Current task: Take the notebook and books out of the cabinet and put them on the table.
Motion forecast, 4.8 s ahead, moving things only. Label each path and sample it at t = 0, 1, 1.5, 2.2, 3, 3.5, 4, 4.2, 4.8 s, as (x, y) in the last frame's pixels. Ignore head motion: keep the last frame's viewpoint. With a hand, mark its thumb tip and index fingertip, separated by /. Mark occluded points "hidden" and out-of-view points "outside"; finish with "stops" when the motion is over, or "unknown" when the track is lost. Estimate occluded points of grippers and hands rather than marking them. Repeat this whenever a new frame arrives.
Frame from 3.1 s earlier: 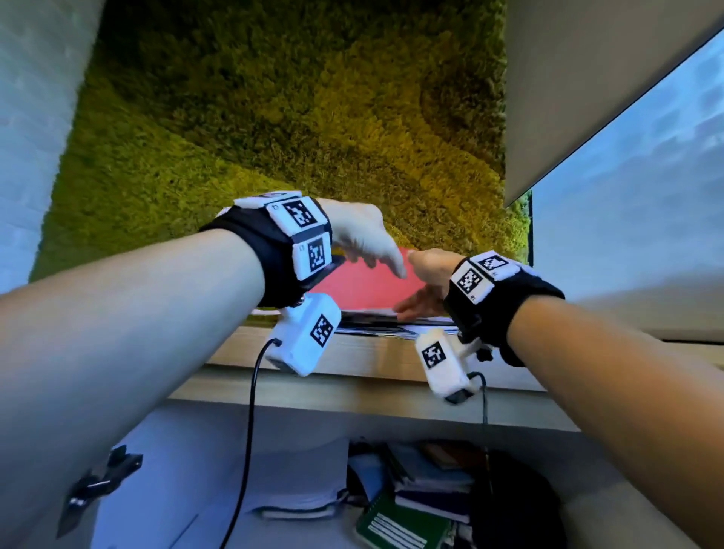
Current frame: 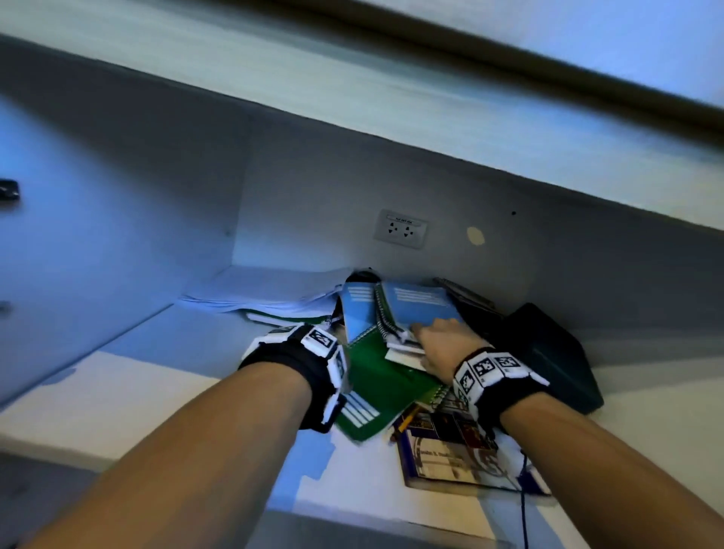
stack of spiral notebooks: (394, 345) (259, 444) (276, 436) (307, 501) (350, 385) hidden hidden hidden hidden
yellow pencil: (405, 421) (405, 421) (405, 421) hidden hidden (721, 159) hidden hidden outside
left hand: (344, 377)/(333, 373) (226, 396)/(187, 388) (262, 420)/(215, 406) (181, 494)/(229, 435) (323, 499)/(301, 366) (446, 227)/(347, 120) unknown
right hand: (429, 351)/(419, 335) (309, 534)/(344, 394) (346, 533)/(346, 414) (379, 536)/(366, 468) (453, 454)/(474, 346) unknown

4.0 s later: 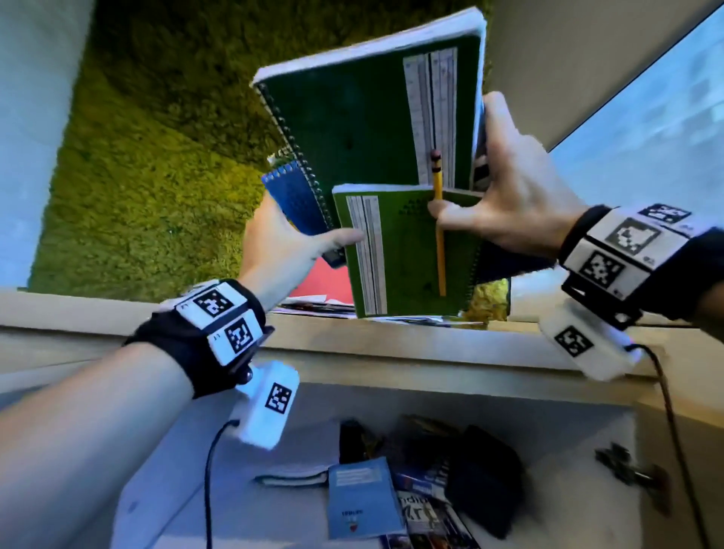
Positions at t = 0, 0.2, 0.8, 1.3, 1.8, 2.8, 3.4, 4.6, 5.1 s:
stack of spiral notebooks: (385, 170) (368, 154) (358, 292) (414, 304) stops
light blue spiral notebook: (363, 498) (363, 498) (363, 498) (363, 498) (363, 498) (370, 499) (324, 536) (307, 508) (307, 507)
art textbook: (428, 523) (428, 523) (428, 523) (428, 523) (428, 523) (430, 536) outside outside outside
thick blue hardcover book: (421, 475) (421, 475) (421, 475) (421, 475) (421, 475) (421, 475) (421, 475) (406, 470) (406, 470)
yellow pencil: (439, 224) (431, 192) (405, 324) stops
left hand: (365, 229)/(313, 197) (365, 190)/(319, 161) (336, 292)/(311, 289) (380, 312)/(375, 320) (446, 332)/(431, 322) outside/(389, 533) outside outside/(340, 535) outside/(340, 535)
right hand: (425, 202)/(457, 130) (415, 183)/(446, 105) (391, 291)/(370, 250) (393, 313)/(400, 310) (448, 358)/(456, 359) outside outside (435, 487)/(424, 465) (428, 494)/(432, 483)

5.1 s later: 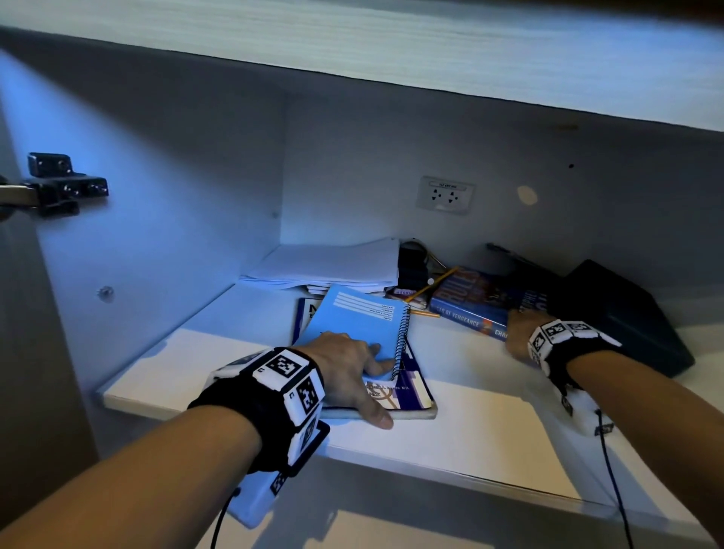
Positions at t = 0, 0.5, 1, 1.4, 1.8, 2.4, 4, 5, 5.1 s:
light blue spiral notebook: (356, 328) (351, 336) (344, 367) (366, 392) (343, 453) (350, 445) hidden outside outside
art textbook: (403, 385) (405, 389) (396, 416) (406, 444) (378, 490) (375, 476) hidden outside outside
thick blue hardcover book: (486, 303) (473, 350) (533, 434) (488, 359) (386, 376) (377, 365) hidden outside outside
left hand: (393, 423)/(399, 364) (397, 427)/(397, 362) (348, 473)/(396, 392) (335, 457)/(404, 431) (264, 510)/(299, 407) (298, 460)/(354, 361) unknown
right hand: (512, 334)/(516, 323) (475, 399)/(498, 374) outside/(516, 463) (503, 414)/(500, 345) (434, 472)/(404, 376) (377, 496)/(403, 404) unknown

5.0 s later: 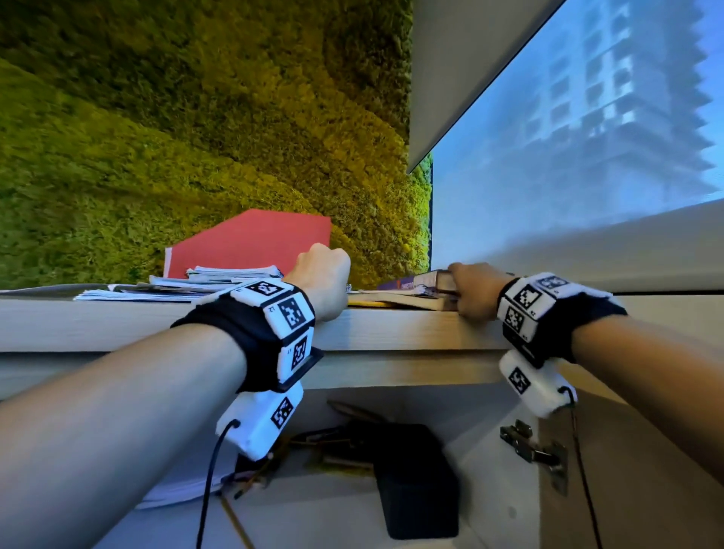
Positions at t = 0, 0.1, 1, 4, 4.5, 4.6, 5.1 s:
light blue spiral notebook: (407, 293) (412, 292) (449, 296) stops
art textbook: (398, 301) (400, 301) (346, 314) stops
thick blue hardcover book: (421, 282) (417, 283) (448, 280) stops
stack of white papers and notebooks: (190, 478) (190, 478) (190, 478) (167, 478) (188, 516) (188, 520) (225, 544)
black power adapter with white cable: (237, 458) (237, 458) (237, 458) (237, 458) (267, 506) (273, 509) (317, 526)
yellow pencil: (235, 521) (235, 521) (235, 521) (235, 521) (235, 521) (235, 521) outside
yellow pencil: (258, 473) (258, 473) hidden (262, 499) (305, 547) outside outside
left hand: (331, 285)/(334, 286) (330, 287)/(333, 289) (319, 295)/(330, 312) (177, 508)/(172, 506) (198, 536)/(183, 544) (198, 543)/outside outside
right hand: (457, 300)/(454, 278) (445, 300)/(446, 284) (379, 294)/(371, 299) (269, 500)/(271, 487) outside outside outside

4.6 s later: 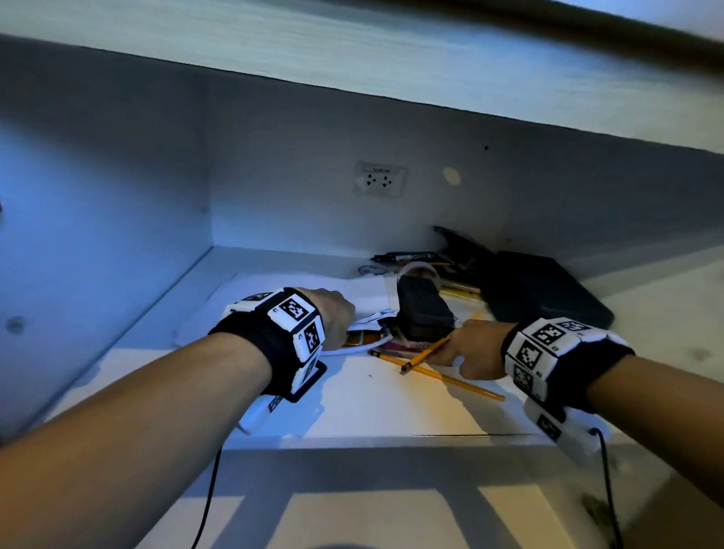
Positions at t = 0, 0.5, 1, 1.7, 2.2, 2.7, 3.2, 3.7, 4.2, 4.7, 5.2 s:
stack of white papers and notebooks: (317, 303) (381, 332) (390, 352) (341, 345) (319, 342) (342, 330) (346, 326) (406, 226) hidden hidden outside
black power adapter with white cable: (423, 306) (461, 324) (468, 311) stops
yellow pencil: (439, 376) (455, 390) (473, 393) stops
yellow pencil: (428, 352) (470, 368) (472, 374) (475, 382) stops
left hand: (335, 324)/(326, 331) (398, 363)/(379, 360) (395, 424)/(367, 374) (295, 346)/(244, 328) (315, 362)/(266, 335) (328, 344)/(333, 322) (324, 344)/(322, 327) (353, 224)/(343, 193) unknown
right hand: (459, 360)/(427, 367) (498, 410)/(492, 391) (470, 388)/(474, 356) (399, 379)/(382, 345) (389, 340)/(371, 333) (379, 338)/(371, 323) (380, 345)/(373, 319) (476, 232)/(477, 193) unknown

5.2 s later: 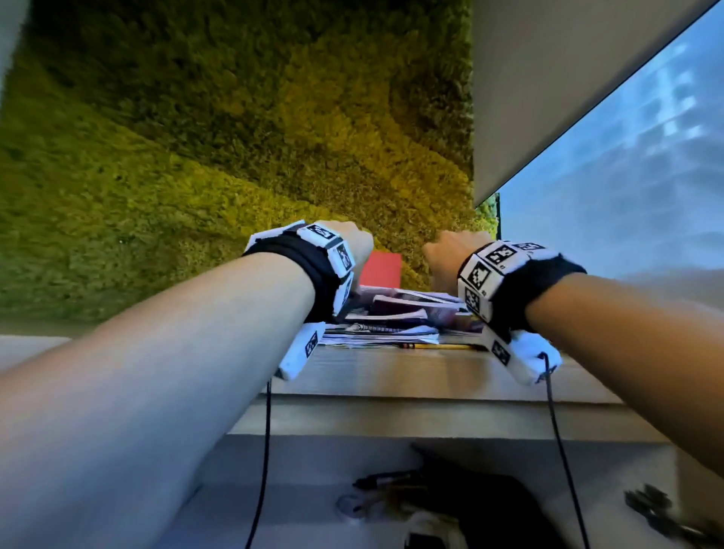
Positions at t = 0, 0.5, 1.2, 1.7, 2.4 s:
stack of white papers and notebooks: (402, 303) (416, 336) stops
black power adapter with white cable: (428, 538) (428, 538) (428, 538) outside outside
left hand: (350, 298)/(345, 270) (414, 343)/(390, 329) (497, 543)/(471, 527) outside outside
right hand: (436, 269)/(434, 257) (453, 344)/(463, 342) outside/(529, 543) outside outside

